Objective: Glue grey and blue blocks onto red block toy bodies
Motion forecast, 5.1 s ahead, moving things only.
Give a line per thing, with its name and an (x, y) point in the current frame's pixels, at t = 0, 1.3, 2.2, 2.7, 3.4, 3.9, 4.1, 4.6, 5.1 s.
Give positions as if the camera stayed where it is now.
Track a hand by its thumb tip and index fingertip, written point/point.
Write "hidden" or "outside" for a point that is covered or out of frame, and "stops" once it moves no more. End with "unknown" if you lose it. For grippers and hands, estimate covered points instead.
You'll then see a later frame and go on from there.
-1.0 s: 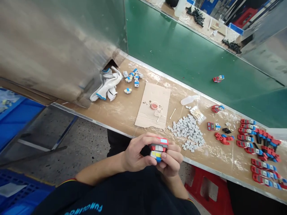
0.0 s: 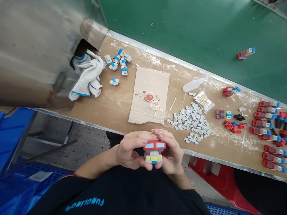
red toy body with grey, yellow and blue block attached: (154, 152) (155, 151) (153, 152) (150, 150) (140, 134) (135, 139) (135, 142) (136, 136) (132, 134)
left hand: (153, 177)/(150, 139) (152, 177)/(152, 137) (149, 183)/(164, 143) (143, 167)/(161, 146) (140, 115)/(144, 131) (115, 134)/(145, 137) (119, 135)/(145, 139) (121, 133)/(142, 134) (89, 134)/(137, 135)
right hand: (155, 168)/(159, 136) (155, 166)/(160, 138) (151, 156)/(160, 142) (148, 150)/(158, 141) (148, 140)/(145, 137) (140, 147)/(132, 145) (139, 152)/(131, 149) (140, 147)/(133, 143) (136, 147)/(130, 143)

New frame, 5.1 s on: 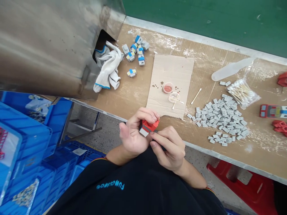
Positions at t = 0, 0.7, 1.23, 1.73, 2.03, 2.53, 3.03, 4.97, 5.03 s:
red toy body with grey, yellow and blue block attached: (149, 127) (147, 125) (147, 126) (146, 128) (147, 124) (160, 128) (169, 147) (169, 150) (168, 150)
left hand: (109, 122)/(155, 128) (127, 106)/(151, 123) (127, 107)/(151, 125) (126, 111)/(151, 129) (129, 104)/(149, 122) (156, 111)/(162, 121) unknown
right hand: (153, 140)/(147, 135) (149, 145)/(144, 133) (150, 146)/(144, 134) (154, 146)/(142, 138) (153, 144)/(144, 134) (162, 135)/(163, 132) (155, 154)/(166, 146) (153, 168)/(164, 148) (153, 166)/(164, 148)

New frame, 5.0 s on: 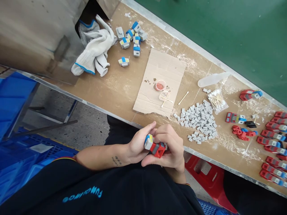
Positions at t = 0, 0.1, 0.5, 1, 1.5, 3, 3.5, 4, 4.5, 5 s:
red toy body with grey, yellow and blue block attached: (155, 146) (155, 146) (177, 137) (171, 139) (172, 144) (173, 141) (177, 149) (178, 149) (177, 147) (180, 145)
right hand: (138, 165)/(151, 144) (138, 163)/(151, 144) (187, 160)/(178, 135) (191, 163)/(178, 129) (185, 179)/(175, 135) (205, 161)/(176, 136) (215, 165)/(180, 145) (210, 162)/(181, 144) (212, 160)/(179, 143) (226, 161)/(183, 143)

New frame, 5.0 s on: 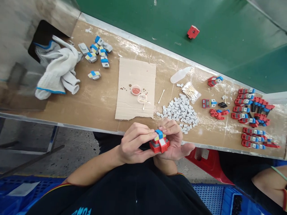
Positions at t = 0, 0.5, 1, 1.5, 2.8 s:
red toy body with grey, yellow and blue block attached: (160, 142) (154, 135) (153, 134) (154, 137) (155, 145)
left hand: (161, 150)/(158, 136) (151, 140)/(152, 125) (151, 127)/(155, 139) (150, 135)/(150, 134) (157, 158)/(154, 138)
right hand: (197, 145)/(162, 139) (185, 140)/(158, 129) (177, 126)/(146, 126) (180, 136)/(148, 134) (180, 136)/(159, 141)

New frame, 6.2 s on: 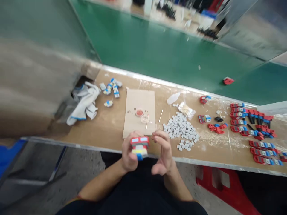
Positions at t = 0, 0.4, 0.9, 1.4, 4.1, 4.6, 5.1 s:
red toy body with grey, yellow and blue block attached: hidden (146, 134) (192, 77) (216, 87) stops
right hand: (149, 169)/(147, 143) (145, 142)/(142, 136) (186, 72)/(189, 73) (190, 112)/(194, 109) unknown

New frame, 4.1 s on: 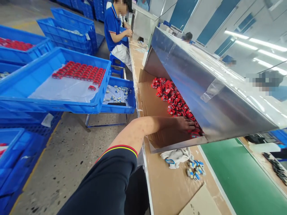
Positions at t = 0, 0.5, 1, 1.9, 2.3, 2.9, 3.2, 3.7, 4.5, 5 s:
red toy body with blue windows: hidden hidden (149, 186) outside outside outside outside outside outside outside

